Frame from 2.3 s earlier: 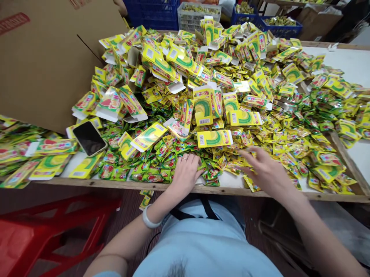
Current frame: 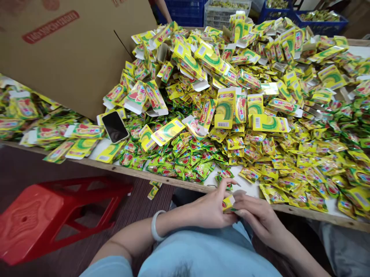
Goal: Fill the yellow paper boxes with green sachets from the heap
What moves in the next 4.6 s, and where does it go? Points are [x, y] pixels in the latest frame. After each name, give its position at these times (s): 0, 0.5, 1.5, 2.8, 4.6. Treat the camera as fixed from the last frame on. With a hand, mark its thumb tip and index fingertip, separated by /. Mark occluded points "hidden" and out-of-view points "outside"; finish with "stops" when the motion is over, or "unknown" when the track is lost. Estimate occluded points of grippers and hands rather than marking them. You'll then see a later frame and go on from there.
yellow paper box: [168, 132] [168, 132] [168, 132] [185, 128] hidden
bunch of sachets: hidden hidden [207, 169] [236, 157] hidden
left hand: [239, 222]/[239, 185] [199, 170]/[201, 166] [200, 164]/[204, 169] [194, 144]/[194, 132] [197, 150]/[199, 147]

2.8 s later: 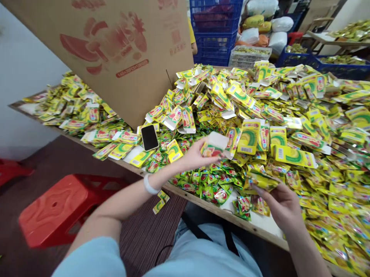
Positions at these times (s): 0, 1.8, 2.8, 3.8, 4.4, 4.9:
yellow paper box: [174, 151] [174, 151] [174, 151] [177, 146] [229, 194] [249, 215]
bunch of sachets: hidden hidden [239, 196] [249, 184] [243, 195] hidden
left hand: [222, 161]/[221, 151] [221, 168]/[222, 165] [227, 176]/[228, 183] [183, 152]/[171, 139] [243, 222]/[240, 203] [261, 253]/[265, 206]

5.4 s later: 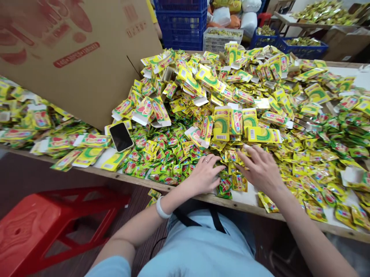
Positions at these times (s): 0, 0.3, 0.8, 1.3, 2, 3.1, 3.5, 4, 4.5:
yellow paper box: [206, 129] [206, 129] [206, 129] [206, 129] [206, 129] [210, 166] [212, 186] [224, 200] [267, 183]
bunch of sachets: hidden [238, 157] [240, 162] [223, 168] [218, 168] [238, 160] [226, 184] hidden hidden
left hand: [219, 176]/[224, 168] [216, 166]/[217, 167] [204, 163]/[208, 163] [222, 172]/[225, 167] [219, 172]/[220, 170] unknown
right hand: [239, 163]/[234, 154] [242, 159]/[237, 155] [242, 164]/[233, 160] [226, 167]/[222, 170] [221, 171]/[221, 156] [237, 168]/[238, 158] [229, 185]/[223, 191] [233, 207]/[234, 221] unknown

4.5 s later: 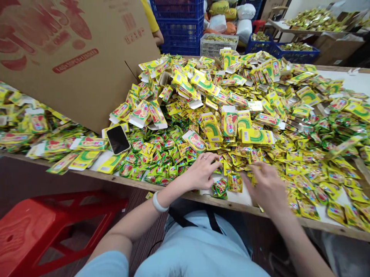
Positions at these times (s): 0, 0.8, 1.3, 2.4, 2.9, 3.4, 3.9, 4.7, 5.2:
yellow paper box: [261, 181] [343, 147] stops
yellow paper box: [212, 128] [212, 128] [211, 125] [204, 185] [214, 195] [343, 172] stops
bunch of sachets: hidden [216, 166] [237, 165] [219, 181] hidden hidden hidden hidden hidden
bunch of sachets: hidden hidden hidden hidden hidden hidden [238, 168] [233, 168] [269, 163]
left hand: [212, 172]/[221, 164] [218, 173]/[212, 168] [217, 130]/[204, 124] [219, 206]/[215, 190] [226, 232]/[230, 195] [209, 175]/[212, 168] [209, 162]/[210, 165] [231, 171]/[222, 153] [231, 130]/[225, 122]

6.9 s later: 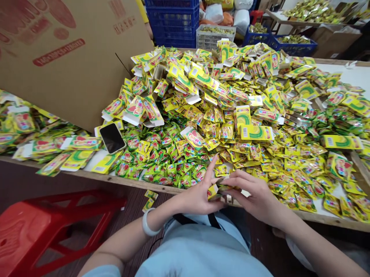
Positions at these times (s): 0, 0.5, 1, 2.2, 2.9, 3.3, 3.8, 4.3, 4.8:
yellow paper box: [213, 191] [220, 206] [326, 171] stops
yellow paper box: [256, 132] [256, 132] [256, 132] [256, 132] [244, 168] [229, 188] [232, 207] [352, 141] [330, 146]
bunch of sachets: hidden hidden hidden [240, 174] [289, 158] [239, 185] hidden hidden hidden
left hand: [226, 207]/[216, 158] [234, 238]/[223, 178] [208, 185]/[211, 175] unknown
right hand: [229, 190]/[221, 189] [228, 218]/[221, 220] [248, 182]/[241, 172] [242, 179]/[234, 173] [282, 164]/[285, 161] [242, 185]/[231, 185] [245, 226]/[237, 228] [267, 186]/[255, 176] [231, 179]/[225, 177]

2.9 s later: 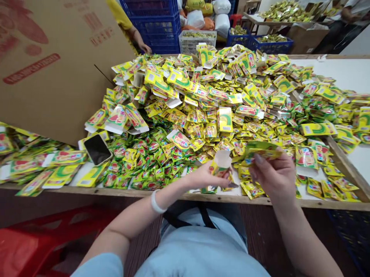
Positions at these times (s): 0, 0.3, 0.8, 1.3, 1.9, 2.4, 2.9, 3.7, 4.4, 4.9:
yellow paper box: [220, 165] [204, 186] [208, 204] [311, 129] [295, 136] stops
yellow paper box: [179, 139] [179, 139] [179, 139] [179, 139] [179, 139] [179, 139] [179, 139] [173, 139] [200, 180] [216, 201]
bunch of sachets: [262, 151] [220, 182] hidden hidden hidden hidden hidden hidden hidden hidden
bunch of sachets: hidden hidden hidden hidden [210, 187] [207, 188] [226, 177] [227, 167] [212, 174] hidden
left hand: [235, 180]/[230, 173] [226, 210]/[220, 194] [232, 235]/[232, 191] [206, 181]/[213, 175] [212, 174]/[212, 177] [209, 199]/[215, 179] [204, 165]/[202, 155] [180, 143]/[182, 142] [216, 195]/[215, 178] [231, 231]/[230, 197]
right hand: [256, 157]/[259, 154] [223, 181]/[213, 183] [228, 221]/[222, 224] [253, 180]/[241, 171] [217, 177]/[210, 176] [208, 184]/[199, 169] [224, 183]/[222, 184] [227, 174]/[229, 167] [216, 175]/[209, 178] [222, 215]/[216, 219]

